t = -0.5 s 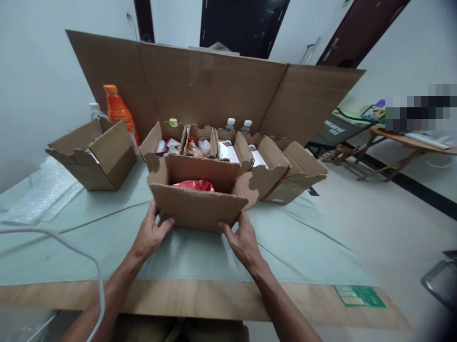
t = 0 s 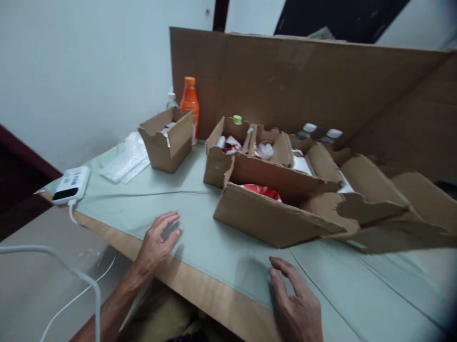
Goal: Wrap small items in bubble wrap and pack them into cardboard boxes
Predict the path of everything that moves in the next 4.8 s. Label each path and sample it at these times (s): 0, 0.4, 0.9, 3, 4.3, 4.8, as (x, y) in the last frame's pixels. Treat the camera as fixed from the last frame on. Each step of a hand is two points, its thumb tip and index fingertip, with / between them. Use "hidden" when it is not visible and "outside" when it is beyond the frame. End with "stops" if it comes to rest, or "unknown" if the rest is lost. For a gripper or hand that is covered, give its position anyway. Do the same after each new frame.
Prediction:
long bubble wrap strip: (123, 161) (123, 161) (122, 157) (239, 273) (223, 248) (197, 274)
left hand: (175, 228)/(179, 218) (164, 228)/(170, 218) (161, 228)/(162, 213) (182, 229)/(186, 220) (174, 232)/(171, 229) (178, 198)/(180, 186)
right hand: (273, 269)/(269, 261) (160, 201)/(148, 202) (120, 173)/(118, 174) (357, 341)/(353, 327) (284, 271)/(282, 268) outside/(220, 288)

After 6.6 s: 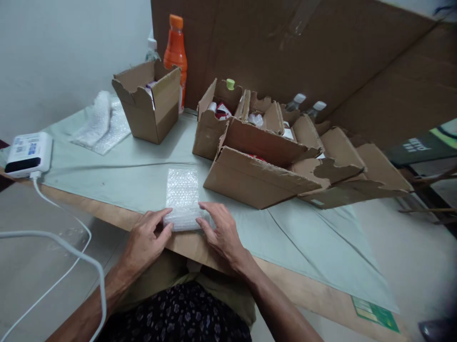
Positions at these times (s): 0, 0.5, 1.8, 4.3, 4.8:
cardboard box with red snack bag: (262, 169) (262, 169) (262, 169) (278, 231) (223, 209)
long bubble wrap strip: (183, 201) (185, 204) (196, 218) (307, 237) (252, 209)
left hand: (169, 221)/(172, 210) (172, 225)/(178, 213) (193, 223)/(189, 211) unknown
right hand: (201, 218)/(196, 207) (192, 222)/(186, 214) (203, 235)/(205, 218) (303, 267)/(308, 247) (250, 241)/(253, 227)

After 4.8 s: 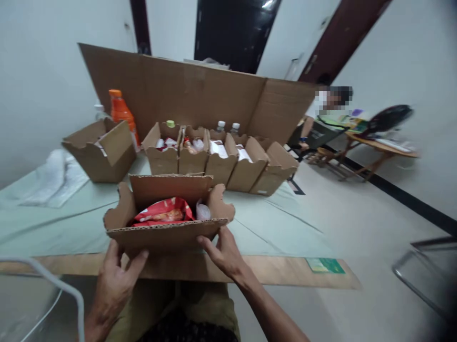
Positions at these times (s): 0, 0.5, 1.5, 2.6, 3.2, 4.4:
cardboard box with red snack bag: (169, 217) (112, 198) (107, 186) (132, 150) stops
cardboard box with white and purple cartons: (102, 152) (102, 152) (102, 152) (102, 152) (93, 147) (190, 183)
long bubble wrap strip: (204, 212) (139, 176) (127, 168) (144, 140) stops
left hand: (143, 249)/(132, 230) (120, 249)/(89, 236) (127, 234)/(96, 219) (145, 192)/(137, 176) (105, 229)/(105, 219) (156, 206)/(148, 188)
right hand: (199, 236)/(203, 225) (151, 187)/(150, 166) (142, 176)/(142, 160) (156, 180)/(152, 179) (98, 152)/(94, 151) (213, 203)/(216, 195)

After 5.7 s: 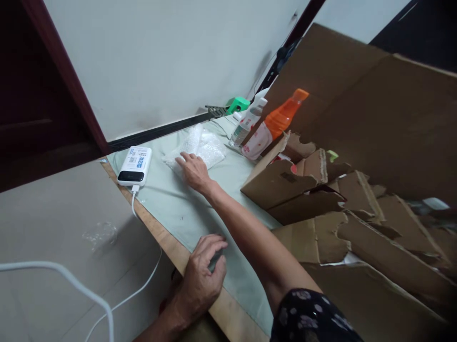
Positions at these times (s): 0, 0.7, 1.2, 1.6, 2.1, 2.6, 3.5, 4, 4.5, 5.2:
cardboard box with white and purple cartons: (357, 271) (357, 271) (357, 271) (376, 295) (410, 310) stops
bubble wrap sheet: (191, 147) (249, 257) outside outside outside outside outside (260, 313) (270, 324) outside
left hand: (220, 255)/(230, 246) (203, 246)/(208, 237) (271, 309)/(252, 262) (307, 278)/(296, 254) outside/(316, 327) (277, 337)/(271, 303) outside outside/(265, 315) outside/(288, 337) outside
right hand: (186, 167)/(177, 164) (337, 331)/(324, 321) outside outside/(385, 326) outside outside outside outside outside outside

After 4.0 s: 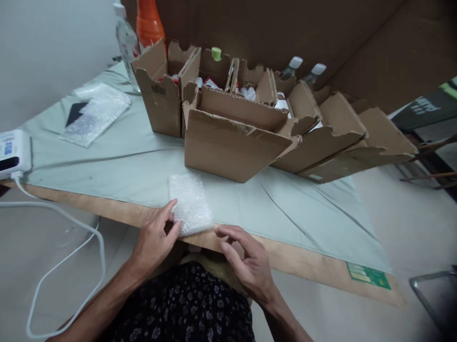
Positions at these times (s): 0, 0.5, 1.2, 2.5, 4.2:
bubble wrap sheet: (190, 204) (193, 204) (215, 240) (310, 136) (245, 122)
left hand: (178, 218)/(176, 200) (181, 219)/(181, 200) (202, 232)/(211, 229) (210, 127)/(188, 80) unknown
right hand: (223, 240)/(216, 228) (209, 234)/(201, 209) (295, 238)/(274, 225) (357, 171)/(354, 170) (271, 121)/(272, 134)

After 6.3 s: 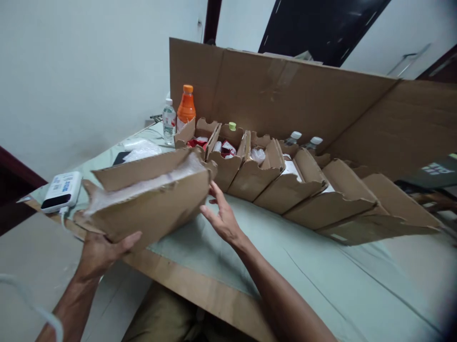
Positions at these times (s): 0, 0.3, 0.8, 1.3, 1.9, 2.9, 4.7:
cardboard box with white and purple cartons: (146, 201) (115, 154) (169, 141) (168, 143) (164, 149) stops
bubble wrap sheet: (146, 184) (138, 113) (175, 128) (173, 132) (172, 133) hidden hidden
left hand: (139, 230)/(123, 200) (129, 181)/(72, 156) (175, 165)/(150, 151) (181, 183)/(167, 165) (188, 202)/(187, 192) (191, 253)/(191, 232) unknown
right hand: (201, 207)/(207, 182) (195, 212)/(196, 195) (198, 212)/(195, 203) (198, 211)/(194, 206) (186, 225)/(186, 210) (277, 303)/(280, 275) outside

